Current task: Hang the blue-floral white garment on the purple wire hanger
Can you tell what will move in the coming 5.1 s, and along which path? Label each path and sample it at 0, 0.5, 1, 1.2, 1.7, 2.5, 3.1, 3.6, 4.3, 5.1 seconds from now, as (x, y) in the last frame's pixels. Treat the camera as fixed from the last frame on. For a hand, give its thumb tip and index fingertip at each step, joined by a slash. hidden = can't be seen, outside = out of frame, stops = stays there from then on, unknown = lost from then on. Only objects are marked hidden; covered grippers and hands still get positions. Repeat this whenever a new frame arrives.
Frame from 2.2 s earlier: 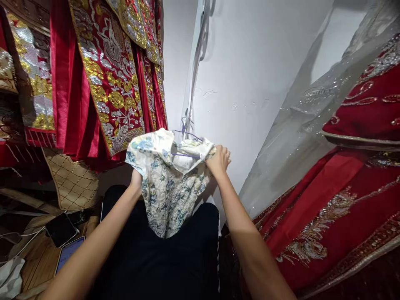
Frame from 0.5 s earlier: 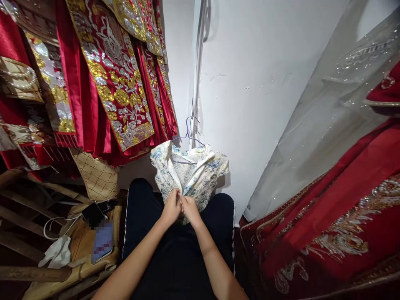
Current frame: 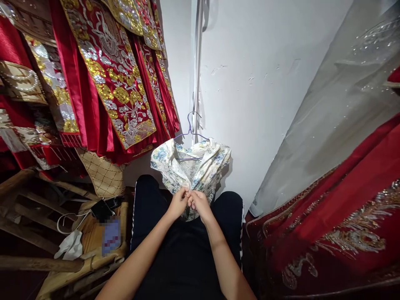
blue-floral white garment: (191, 175) (184, 173) (187, 179) (188, 178) (184, 179) (196, 197) (196, 188) (180, 191) stops
left hand: (191, 195)/(192, 198) (186, 194)/(188, 196) (188, 154)/(191, 147) (194, 148)/(194, 151) (152, 168)/(151, 173) (205, 167)/(208, 169) (181, 194)/(172, 198) (151, 183)/(150, 186) (155, 170)/(154, 171) (160, 162)/(160, 163)
right hand: (189, 192)/(187, 198) (193, 145)/(190, 149) (194, 150)/(191, 156) (193, 152)/(192, 158) (182, 170)/(181, 174) (193, 170)/(190, 170) (211, 163)/(216, 159) (202, 166)/(205, 169) (205, 172)/(208, 175) (198, 168)/(203, 174)

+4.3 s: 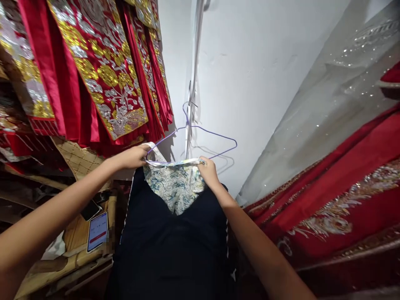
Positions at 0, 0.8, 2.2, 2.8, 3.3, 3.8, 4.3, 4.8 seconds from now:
blue-floral white garment: (176, 183) (174, 183) (183, 166) (138, 204) (181, 166) (184, 166) (178, 162) (182, 163)
purple wire hanger: (190, 142) (190, 142) (185, 130) (140, 155) (201, 133) (183, 134) stops
left hand: (148, 163)/(147, 164) (154, 154)/(154, 155) (154, 126)/(152, 130) (168, 109)/(171, 115) (164, 148)/(175, 155) (174, 177)/(171, 169) (176, 177)/(174, 169) (178, 178)/(177, 173)

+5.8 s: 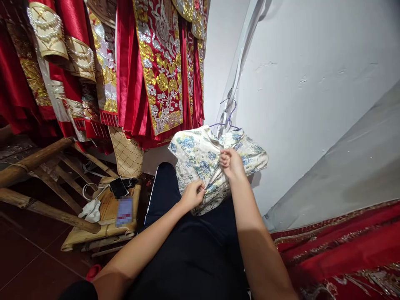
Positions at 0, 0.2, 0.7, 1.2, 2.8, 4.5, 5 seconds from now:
blue-floral white garment: (211, 168) (211, 166) (217, 173) (205, 167) (197, 184) (220, 167) (214, 168)
left hand: (205, 191)/(204, 192) (203, 194)/(202, 194) (221, 142)/(224, 142) (163, 136)/(164, 137) (179, 176)/(178, 177) (201, 122)/(198, 121) (195, 125)/(189, 130)

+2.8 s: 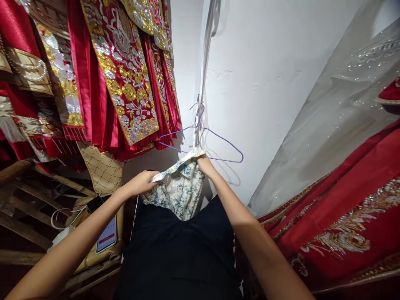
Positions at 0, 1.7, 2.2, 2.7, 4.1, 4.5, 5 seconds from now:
blue-floral white garment: (178, 188) (198, 168) (193, 170) (210, 160) (188, 174) (193, 174) (191, 176)
purple wire hanger: (200, 142) (200, 142) (200, 142) (219, 120) (186, 135) (196, 143) (193, 147)
left hand: (160, 184)/(159, 185) (174, 128)/(173, 127) (169, 131)/(165, 136) (180, 117)/(181, 118) (170, 131)/(170, 123) (195, 176)/(193, 174) (188, 182)/(189, 187)
right hand: (196, 156)/(193, 156) (244, 139)/(233, 145) unknown

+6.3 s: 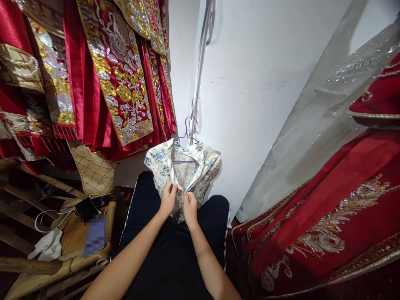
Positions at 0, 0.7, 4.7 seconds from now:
blue-floral white garment: (182, 177) (184, 177) (174, 189)
left hand: (177, 185)/(178, 190) (180, 197)/(182, 193) (151, 178)/(147, 178)
right hand: (185, 194)/(184, 199) (181, 193)/(180, 200) (200, 170)/(199, 172)

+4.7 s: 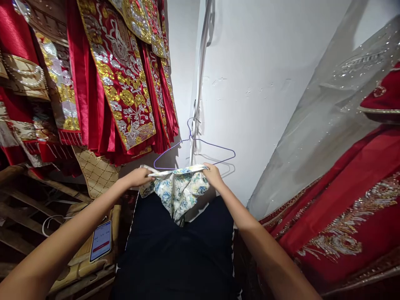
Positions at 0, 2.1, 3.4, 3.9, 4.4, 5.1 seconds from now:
blue-floral white garment: (179, 192) (188, 182) (148, 192) (186, 181) (182, 180) (188, 177)
purple wire hanger: (194, 153) (188, 148) (164, 156) (189, 151) (192, 151) (192, 151)
left hand: (156, 181)/(152, 181) (167, 150)/(167, 151) (184, 135)/(187, 142) (175, 176)/(173, 174) (179, 191)/(176, 196) (182, 197)/(184, 197)
right hand: (205, 171)/(204, 173) (229, 157)/(218, 157) (196, 172)/(199, 148) (206, 166)/(209, 142) (184, 186)/(186, 193) (182, 190)/(180, 197)

